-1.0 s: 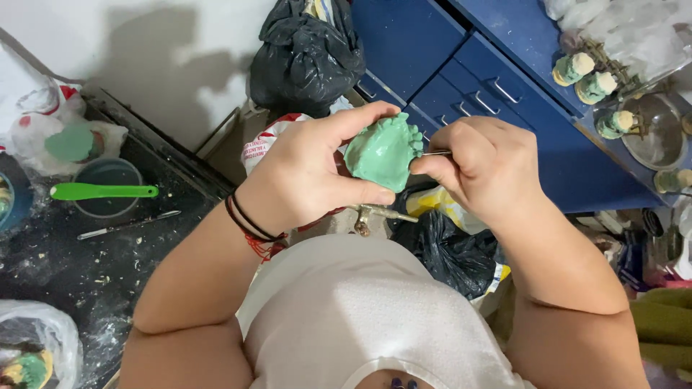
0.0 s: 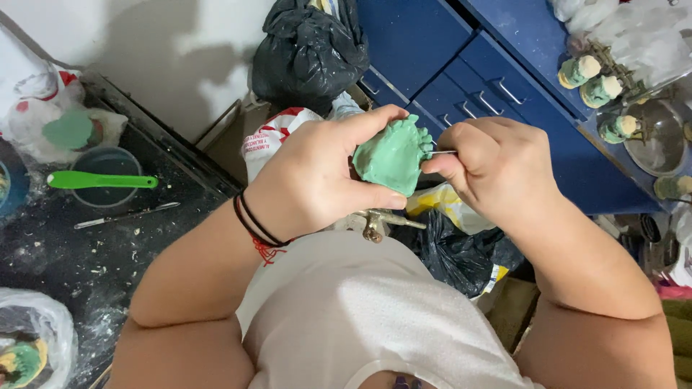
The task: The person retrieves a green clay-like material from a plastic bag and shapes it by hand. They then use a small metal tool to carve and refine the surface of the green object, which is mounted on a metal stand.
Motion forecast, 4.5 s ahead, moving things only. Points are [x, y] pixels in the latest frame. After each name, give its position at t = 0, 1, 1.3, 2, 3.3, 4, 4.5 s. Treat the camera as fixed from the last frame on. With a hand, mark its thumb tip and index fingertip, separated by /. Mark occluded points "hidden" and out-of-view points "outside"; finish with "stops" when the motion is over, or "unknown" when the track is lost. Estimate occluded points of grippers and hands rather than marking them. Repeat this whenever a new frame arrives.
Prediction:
green dental cast on metal stand: [390, 160] [356, 143] [357, 152] [382, 162] [385, 156] [379, 137] [383, 148]
small metal carving knife: [447, 152] [405, 132] [406, 123] [443, 158] [433, 149] [440, 145] [434, 158]
left hand: [402, 206]/[408, 121] [350, 188]/[369, 136] [347, 197]/[362, 149] [391, 214]/[399, 118] [395, 199]/[391, 110] [392, 179]/[387, 96] [392, 191]/[402, 118]
right hand: [428, 163]/[452, 149] [387, 138]/[421, 145] [398, 134]/[403, 129] [418, 170]/[450, 151] [423, 152]/[445, 151] [436, 141]/[438, 128] [440, 170]/[425, 142]

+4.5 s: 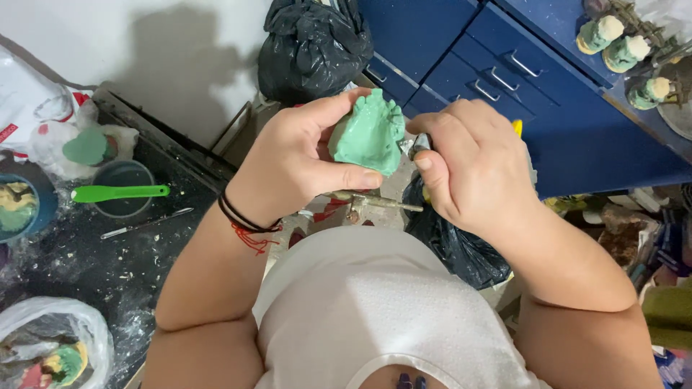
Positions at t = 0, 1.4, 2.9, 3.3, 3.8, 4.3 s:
green dental cast on metal stand: [369, 139] [364, 162] [362, 164] stops
small metal carving knife: [421, 146] [414, 152] [406, 152] [404, 149] stops
left hand: [380, 183]/[387, 107] [388, 205]/[388, 123] [385, 199]/[379, 142] [383, 199]/[380, 142] [380, 198]/[377, 145] [378, 199]/[373, 137]
right hand: [424, 158]/[413, 130] [415, 170]/[419, 142] [402, 163]/[417, 145] [401, 163]/[417, 141] [395, 163]/[417, 139] [396, 166]/[415, 143]

